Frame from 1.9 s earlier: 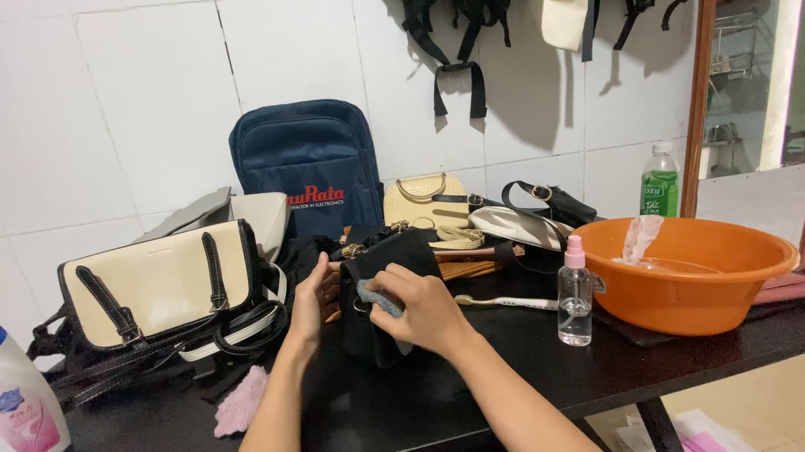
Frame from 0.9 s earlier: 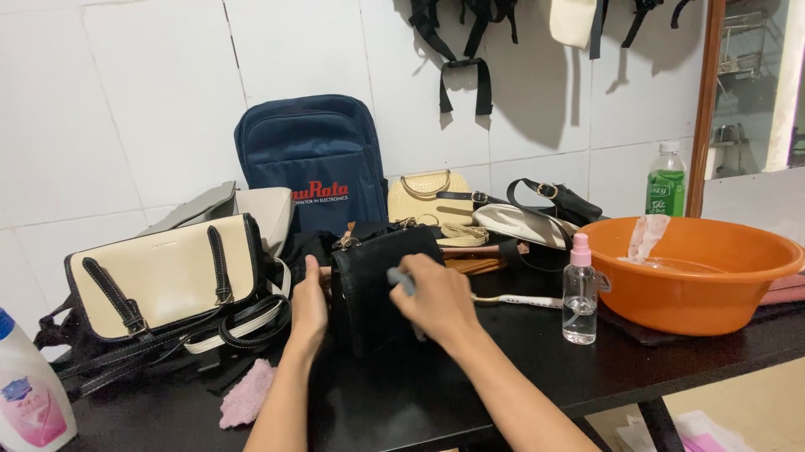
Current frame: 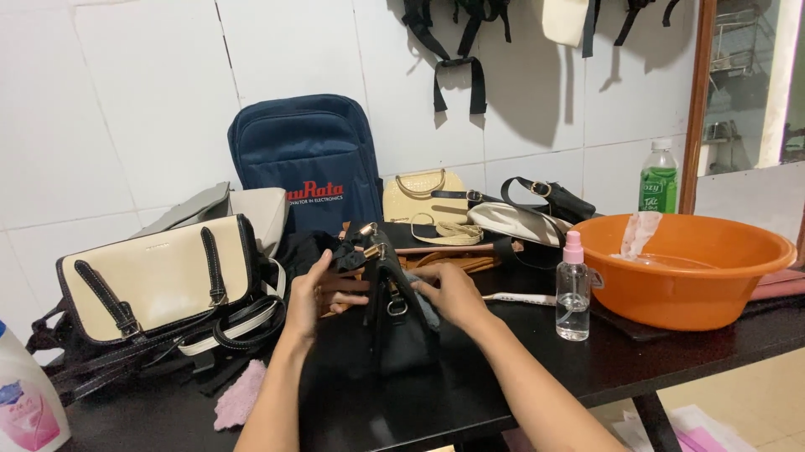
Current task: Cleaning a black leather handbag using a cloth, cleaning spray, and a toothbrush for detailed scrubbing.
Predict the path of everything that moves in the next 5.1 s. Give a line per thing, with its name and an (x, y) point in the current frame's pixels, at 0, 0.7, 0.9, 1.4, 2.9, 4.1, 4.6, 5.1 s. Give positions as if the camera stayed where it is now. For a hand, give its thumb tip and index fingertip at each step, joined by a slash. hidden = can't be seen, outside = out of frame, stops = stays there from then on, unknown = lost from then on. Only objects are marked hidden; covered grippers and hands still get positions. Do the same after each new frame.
small black leather handbag: (400, 304) (398, 307) (400, 307) (400, 308) (399, 305) (396, 308) (394, 299) (365, 282)
small grey cloth: (425, 301) (435, 283) (429, 292) stops
beige toothbrush: (519, 298) (519, 298) (519, 298) (504, 300) (515, 279) (564, 341) stops
clear spray bottle with pink nozzle: (572, 293) (572, 293) (572, 293) (572, 293) (572, 293) (567, 288) (561, 288) (471, 348)
left hand: (331, 253)/(361, 268) (338, 253)/(365, 268) (338, 254)/(366, 269) (339, 256)/(364, 269) (338, 255)/(371, 272) (369, 276)/(365, 262) (364, 250)/(358, 265) (313, 243)/(325, 257)
right hand: (417, 282)/(411, 270) (437, 273)/(442, 263) (433, 274)/(443, 263) (519, 299)/(508, 297) (519, 284)/(514, 282) (548, 284)/(563, 230) (540, 284)/(557, 228) (471, 349)/(469, 271)

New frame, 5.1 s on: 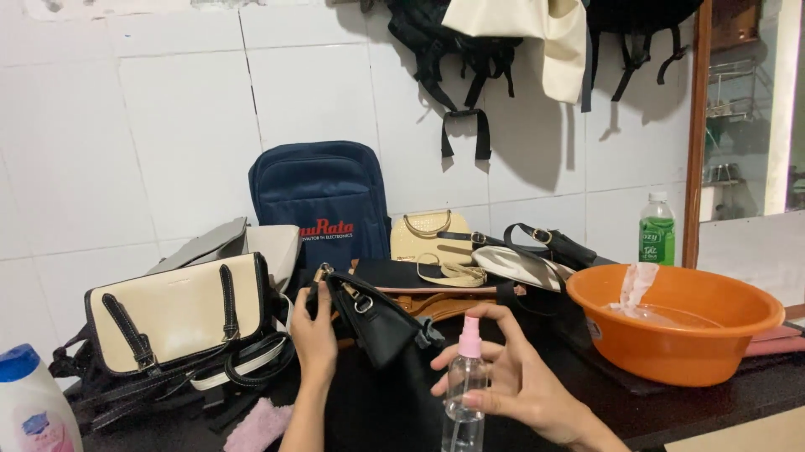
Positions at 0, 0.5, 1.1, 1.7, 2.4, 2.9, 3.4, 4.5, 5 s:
clear spray bottle with pink nozzle: (465, 395) (461, 380) (454, 359) (444, 354) (460, 365) (475, 331) (522, 312) stops
left hand: (321, 283)/(332, 295) (314, 269)/(309, 270) (354, 275)/(345, 278) (354, 279)/(347, 274) (354, 277)/(346, 275) (355, 280)/(345, 277) (355, 284)/(347, 281) (332, 280)/(326, 280) (338, 282)/(332, 282)
right hand: (464, 398)/(465, 320) (436, 386)/(448, 319) (431, 364)/(447, 296) (420, 352)/(417, 298) (435, 366)/(433, 301) (439, 332)/(455, 271) (501, 305)/(535, 269) (471, 346)/(469, 333) (427, 336)/(440, 320)

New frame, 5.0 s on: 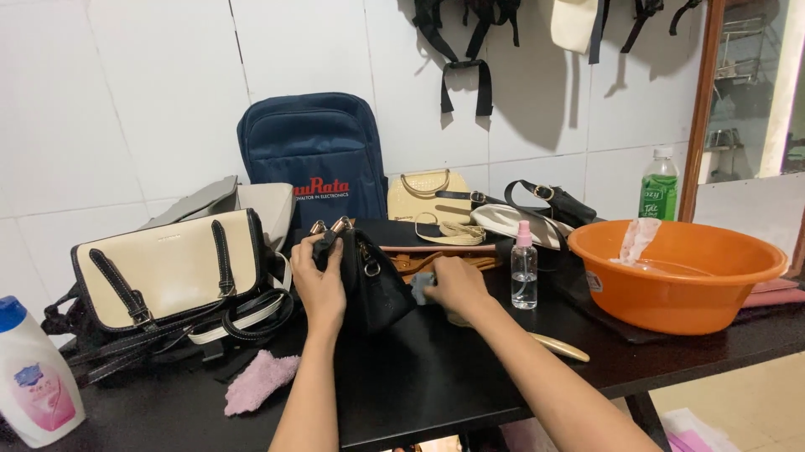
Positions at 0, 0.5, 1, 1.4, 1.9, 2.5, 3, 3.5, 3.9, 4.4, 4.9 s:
small grey cloth: (423, 288) (396, 239) (385, 259) (392, 264) (385, 272) (391, 284) (389, 323) (382, 290) (386, 326) (388, 294) (404, 321)
left hand: (336, 240)/(330, 240) (339, 242)/(333, 239) (350, 246)/(344, 245) (348, 248)/(342, 246) (344, 247)/(339, 245) (324, 243)/(320, 244) (328, 242)/(325, 238) (345, 245)/(342, 245) stops
right hand: (426, 294)/(439, 279) (401, 233)/(412, 222) (383, 280)/(373, 270) (392, 289)/(383, 282) (398, 286)/(386, 271) (405, 295)/(398, 278) (406, 326)/(396, 324) (392, 300)/(384, 284) (393, 340)/(390, 329) (398, 306)/(395, 292) (415, 327)/(410, 317)

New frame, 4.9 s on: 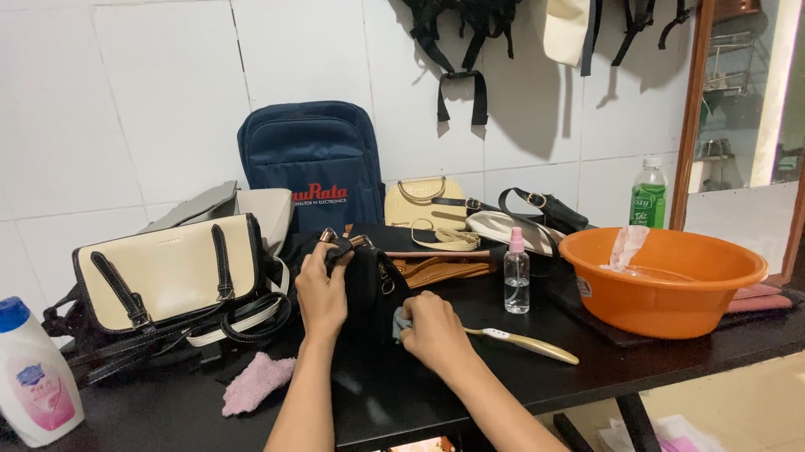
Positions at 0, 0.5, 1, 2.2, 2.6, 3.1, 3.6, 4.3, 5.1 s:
small grey cloth: (401, 324) (387, 300) (389, 330) (390, 291) (394, 327) (390, 284) (391, 329) (377, 302) (384, 289)
left hand: (347, 250)/(343, 256) (346, 250)/(339, 254) (345, 254)/(343, 253) (366, 254)/(353, 258) stops
right hand: (413, 331)/(408, 321) (397, 309)/(387, 292) (403, 332)/(395, 330) (396, 297)/(391, 288) (406, 333)/(414, 333) (397, 290)/(392, 275) (409, 330)/(412, 335) (390, 307)/(381, 297) (394, 294)/(389, 288)

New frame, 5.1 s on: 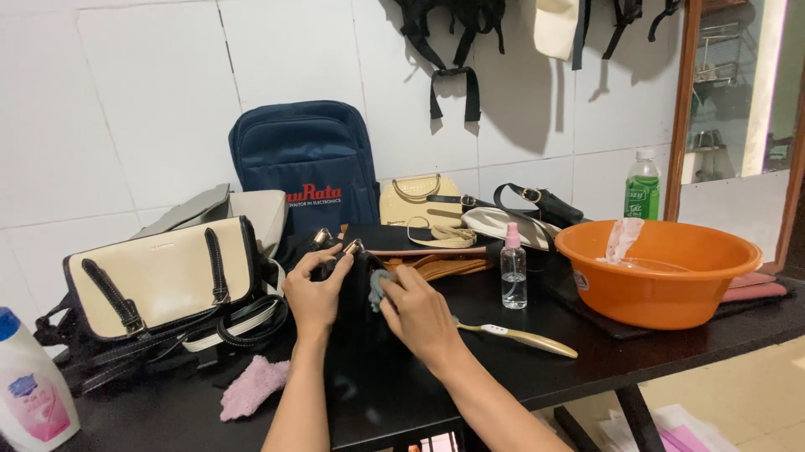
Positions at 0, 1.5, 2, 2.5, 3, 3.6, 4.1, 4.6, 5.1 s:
small grey cloth: (379, 289) (382, 320) (379, 317) (381, 326) (377, 317) (379, 337) (382, 290) (393, 324) (387, 308)
right hand: (389, 294)/(383, 288) (396, 323)/(387, 313) (388, 321)/(383, 316) (391, 329)/(394, 334) (383, 318)/(387, 322) (387, 337)/(401, 338) (396, 300)/(387, 291) (405, 325)/(410, 328) (399, 314)/(395, 302)

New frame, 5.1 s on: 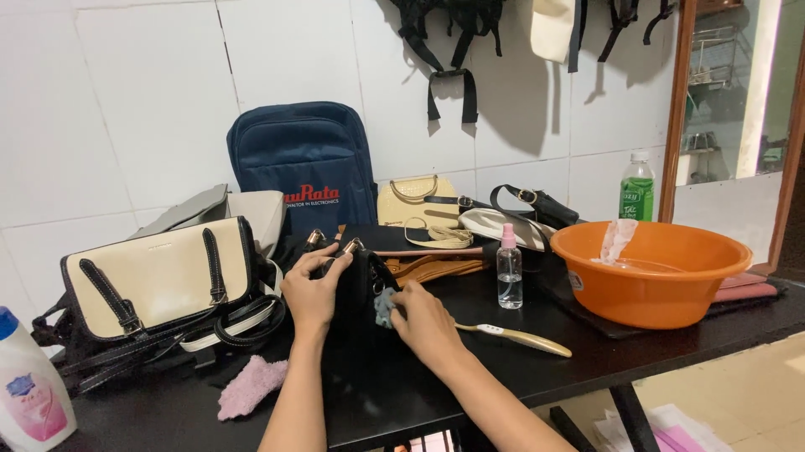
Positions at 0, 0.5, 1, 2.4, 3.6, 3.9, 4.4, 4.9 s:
small grey cloth: (385, 308) (385, 333) (386, 329) (371, 286) (378, 307) (379, 331) (382, 300) (385, 316)
right hand: (397, 314)/(393, 302) (397, 333)/(398, 329) (396, 328)/(397, 322) (389, 295)/(381, 285) (391, 313)/(381, 303) (391, 331)/(389, 329) (397, 307)/(390, 298) (396, 319)/(397, 312)

